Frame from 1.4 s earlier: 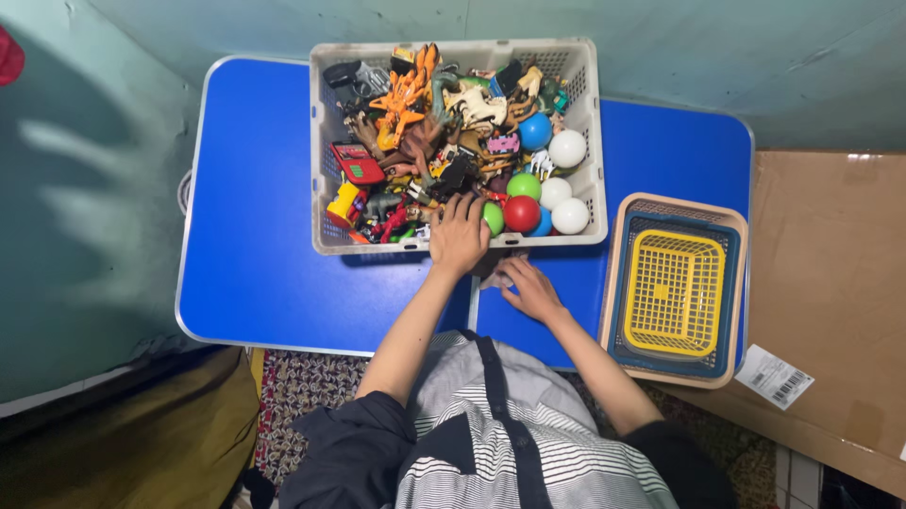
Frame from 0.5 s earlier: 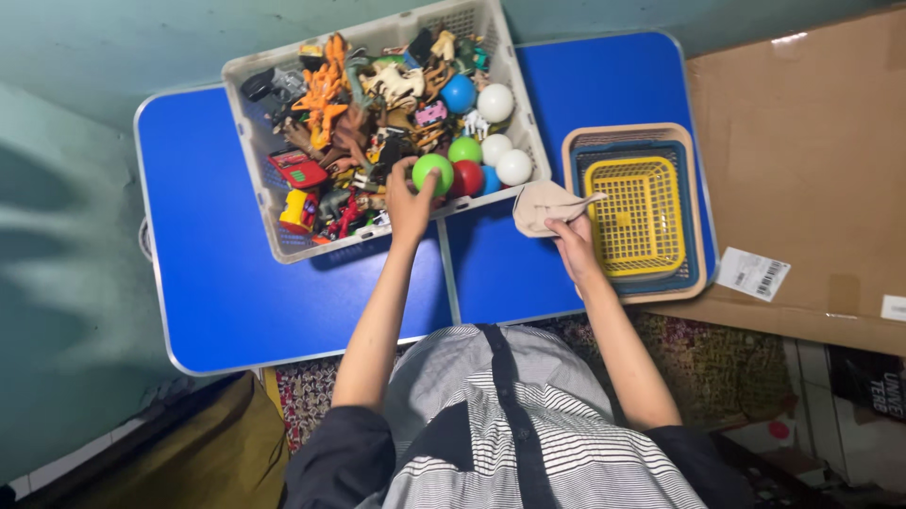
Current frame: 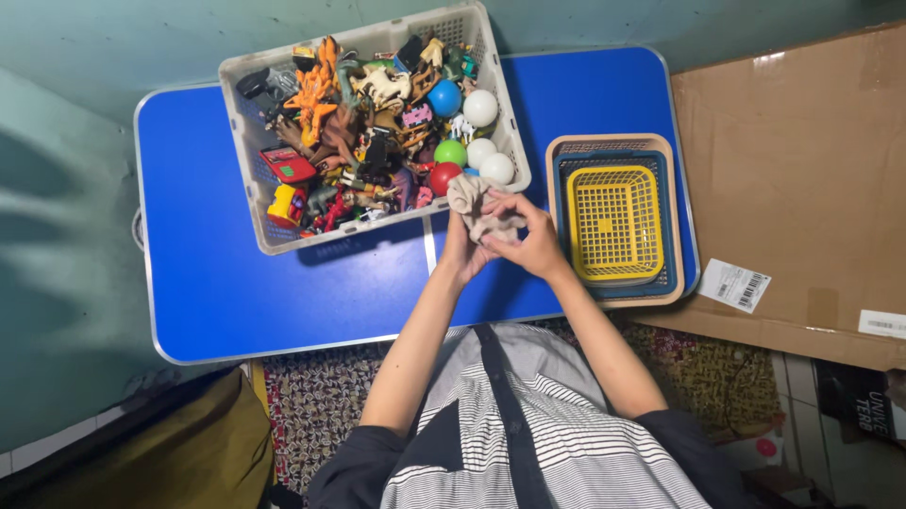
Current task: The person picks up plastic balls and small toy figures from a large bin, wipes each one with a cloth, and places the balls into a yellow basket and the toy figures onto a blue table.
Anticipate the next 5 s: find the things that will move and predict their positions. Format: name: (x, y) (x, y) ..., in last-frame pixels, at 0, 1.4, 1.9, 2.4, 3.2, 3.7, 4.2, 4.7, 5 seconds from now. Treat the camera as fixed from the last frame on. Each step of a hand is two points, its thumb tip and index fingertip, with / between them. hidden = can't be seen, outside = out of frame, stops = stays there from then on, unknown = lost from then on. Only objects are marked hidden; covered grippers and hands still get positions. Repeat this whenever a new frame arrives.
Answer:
green plastic ball: hidden hidden (361, 234) (363, 203) (367, 204) (382, 205) (373, 207) (390, 211) (379, 202)
beige cloth: (481, 208) (351, 243) (379, 239) (373, 200) (377, 191) (399, 178) (402, 190) (411, 195) (385, 192)
yellow plastic basket: (614, 223) (441, 276) (388, 279) stops
left hand: (461, 193)/(495, 192) (319, 241)/(335, 223) (376, 233)/(365, 210) (360, 195)/(354, 174) (347, 189)/(366, 188) (344, 192)/(368, 184) (358, 203)/(352, 178) (392, 237)/(365, 187) (385, 219)/(380, 188)
right hand: (489, 239)/(499, 218) (488, 298)/(478, 292) (393, 238)/(393, 215) (382, 188)/(373, 160) (367, 172)/(349, 168) (399, 171)/(381, 161) (400, 173)/(390, 158) (404, 169)/(385, 170) (377, 200)/(372, 173)

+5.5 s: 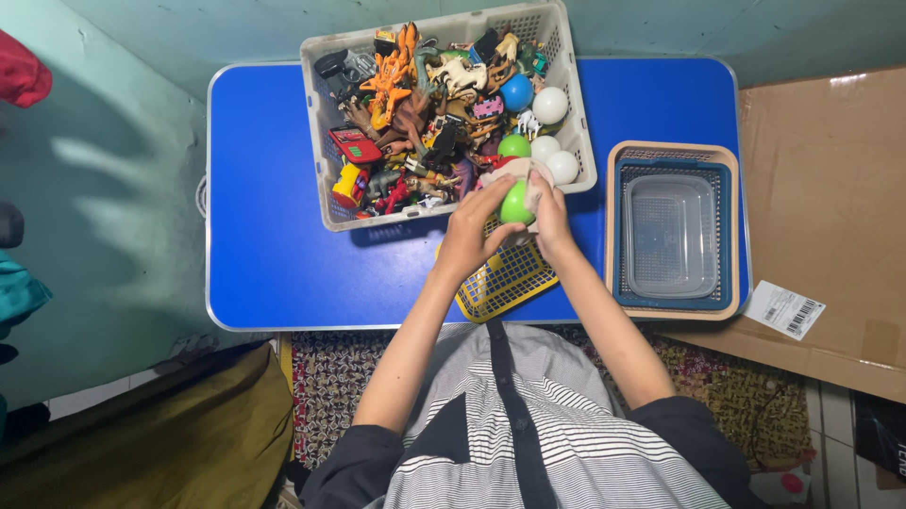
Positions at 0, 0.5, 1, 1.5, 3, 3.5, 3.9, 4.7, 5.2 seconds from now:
green plastic ball: (517, 202) (494, 203) (487, 213) (480, 195) hidden (494, 199) (500, 219) (513, 259) (513, 259)
beige cloth: (528, 181) (505, 202) (496, 215) (540, 192) (493, 198) (517, 179) (477, 208) (573, 212) (577, 207)
left hand: (521, 227)/(508, 178) (472, 188)/(489, 192) (469, 195)/(489, 192) (496, 205)/(458, 173) (475, 197)/(483, 199) (506, 211)/(484, 165) (451, 184)/(486, 183) (479, 260)/(473, 236) (440, 254)/(425, 251)
right hand: (536, 177)/(519, 171) (503, 208)/(500, 183) (489, 217)/(488, 190) (541, 202)/(528, 196) (489, 198)/(484, 181) (519, 168)/(500, 164) (471, 207)/(469, 188) (607, 200)/(580, 179) (610, 195)/(582, 174)

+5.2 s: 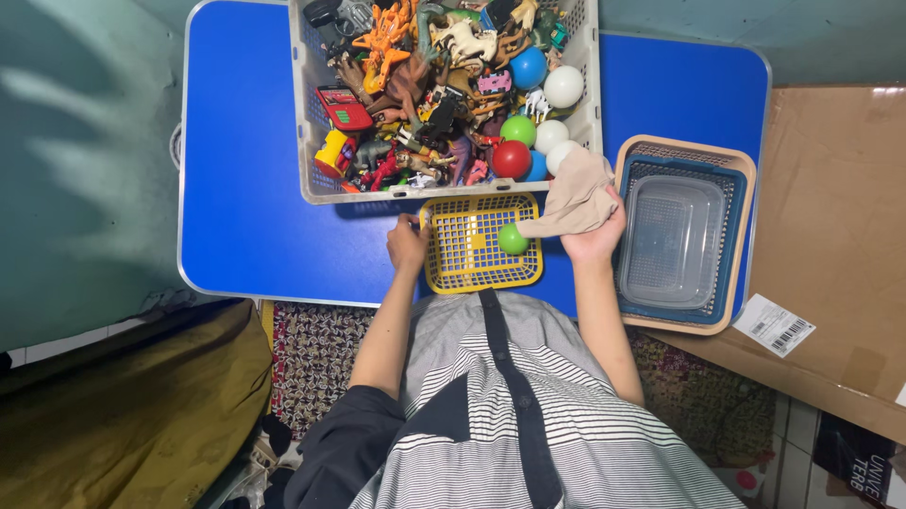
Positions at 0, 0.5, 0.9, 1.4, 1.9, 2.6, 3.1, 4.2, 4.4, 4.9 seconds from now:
beige cloth: (576, 197) (570, 197) (595, 168) (541, 165) (521, 175) (515, 175) (514, 174) (523, 188) (495, 170) (516, 166)
red plastic ball: (511, 160) (504, 163) (530, 164) (510, 191) (485, 189) (495, 181) (500, 189) (505, 187) (494, 195) (496, 169)
left hand: (430, 229)/(414, 224) (511, 168)/(485, 145) (530, 165)/(522, 153) (498, 174)/(510, 175) (460, 165)/(494, 193) (509, 204)/(488, 147) (504, 211)/(501, 158) (502, 176)/(496, 153) (483, 158)/(490, 151) (484, 154)/(488, 147)
right hand: (612, 188)/(586, 163) (607, 190)/(585, 166) (599, 171)/(591, 156) (544, 163)/(535, 145) (515, 189)/(511, 160) (524, 159)/(515, 139) (505, 177)/(504, 156) (535, 148)/(507, 152) (510, 183)/(496, 161) (530, 177)/(517, 142)

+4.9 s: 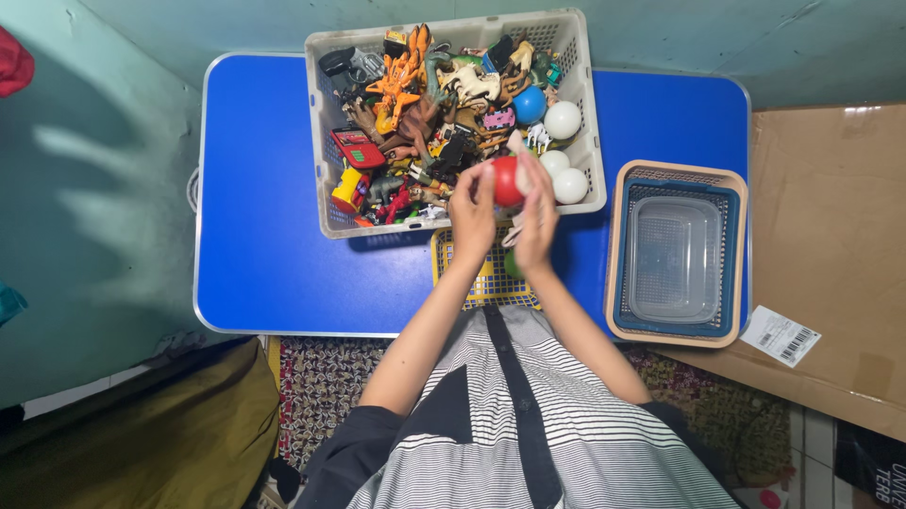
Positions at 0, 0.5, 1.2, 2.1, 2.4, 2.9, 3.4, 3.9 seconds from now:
beige cloth: (522, 181) (522, 198) (476, 196) (539, 212) (512, 207) (466, 177) (506, 177) (488, 180)
red plastic ball: (505, 181) (510, 201) (484, 224) (507, 286) stops
white plastic ball: (569, 185) (569, 185) (569, 185) (569, 185) (565, 182) (561, 177) (516, 193) (501, 196)
left hand: (491, 173)/(495, 167) (506, 186)/(503, 173) (466, 191)/(487, 188) (514, 216)/(501, 194) (504, 216)/(502, 207) (454, 178)/(461, 169) (504, 195)/(505, 186) (490, 174)/(493, 154)
right hand: (536, 190)/(522, 160) (534, 167)/(500, 162) (490, 208)/(469, 199) (566, 187)/(536, 174) (552, 169)/(543, 161) (551, 177)/(562, 156) (530, 176)/(514, 164) (501, 191)/(500, 173)

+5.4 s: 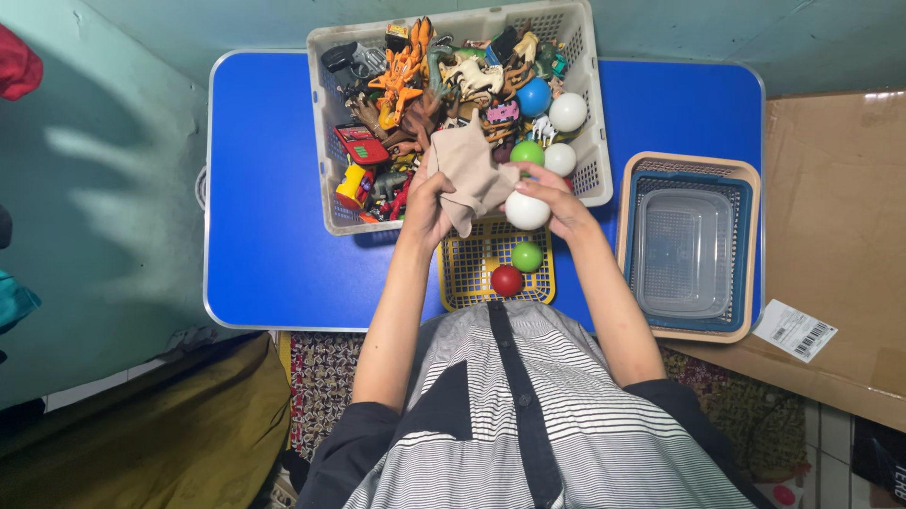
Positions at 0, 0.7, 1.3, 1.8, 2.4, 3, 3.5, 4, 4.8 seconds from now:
beige cloth: (469, 173) (493, 172) (489, 165) (522, 174) (486, 188) (483, 177) (490, 179) (500, 185) (433, 183)
white plastic ball: (527, 208) (564, 170) (522, 185) (532, 187) (504, 196) (498, 185) (503, 188) (511, 194) (484, 231)
left hand: (451, 187)/(448, 133) (457, 184)/(460, 171) (465, 153)/(473, 155) (517, 190)/(516, 161) (480, 163)/(505, 165) (491, 163)/(491, 158) (501, 165)/(495, 156) (510, 173)/(502, 166) (417, 155)/(432, 151)
right hand: (517, 186)/(506, 164) (542, 178)/(544, 160) (499, 183)/(509, 169) (555, 171)/(536, 157) (488, 216)/(501, 182) (505, 191)/(509, 179) (511, 189)/(509, 185) (523, 186)/(513, 186) (494, 249)/(495, 221)

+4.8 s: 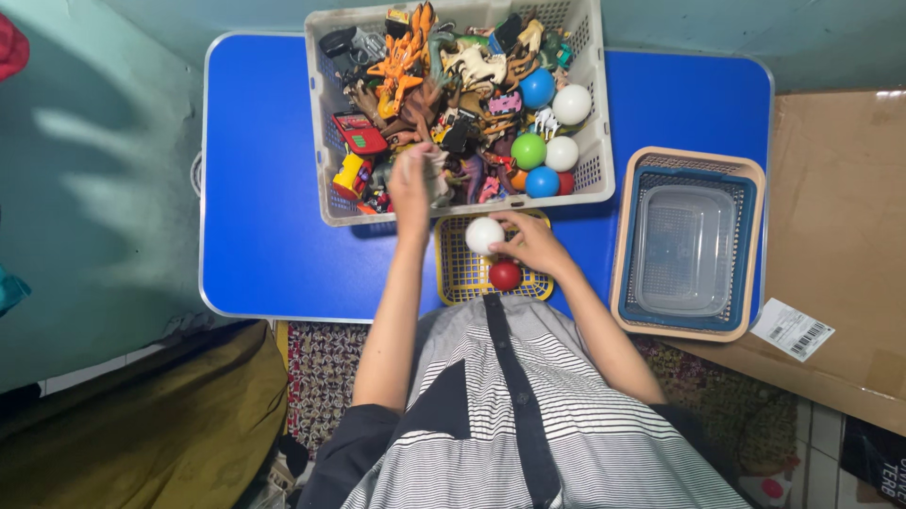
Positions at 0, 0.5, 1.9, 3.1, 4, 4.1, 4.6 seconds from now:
beige cloth: (432, 177) (450, 189) (495, 166) (482, 163) (477, 186) (483, 202) (503, 186)
green plastic ball: (528, 150) (523, 149) (503, 177) (499, 185) (497, 191) (503, 189) (519, 168)
left hand: (416, 147)/(431, 143) (424, 168)/(444, 150) (496, 153)/(508, 145) (493, 152)/(500, 148) (460, 152)/(512, 148) (470, 153)/(519, 147) (480, 163)/(504, 137)
right hand: (492, 244)/(493, 215) (530, 165)/(534, 122) (504, 195)/(516, 159) (495, 207)/(515, 169) (501, 197)/(508, 158) (500, 191)/(509, 157) (502, 166)/(521, 135)

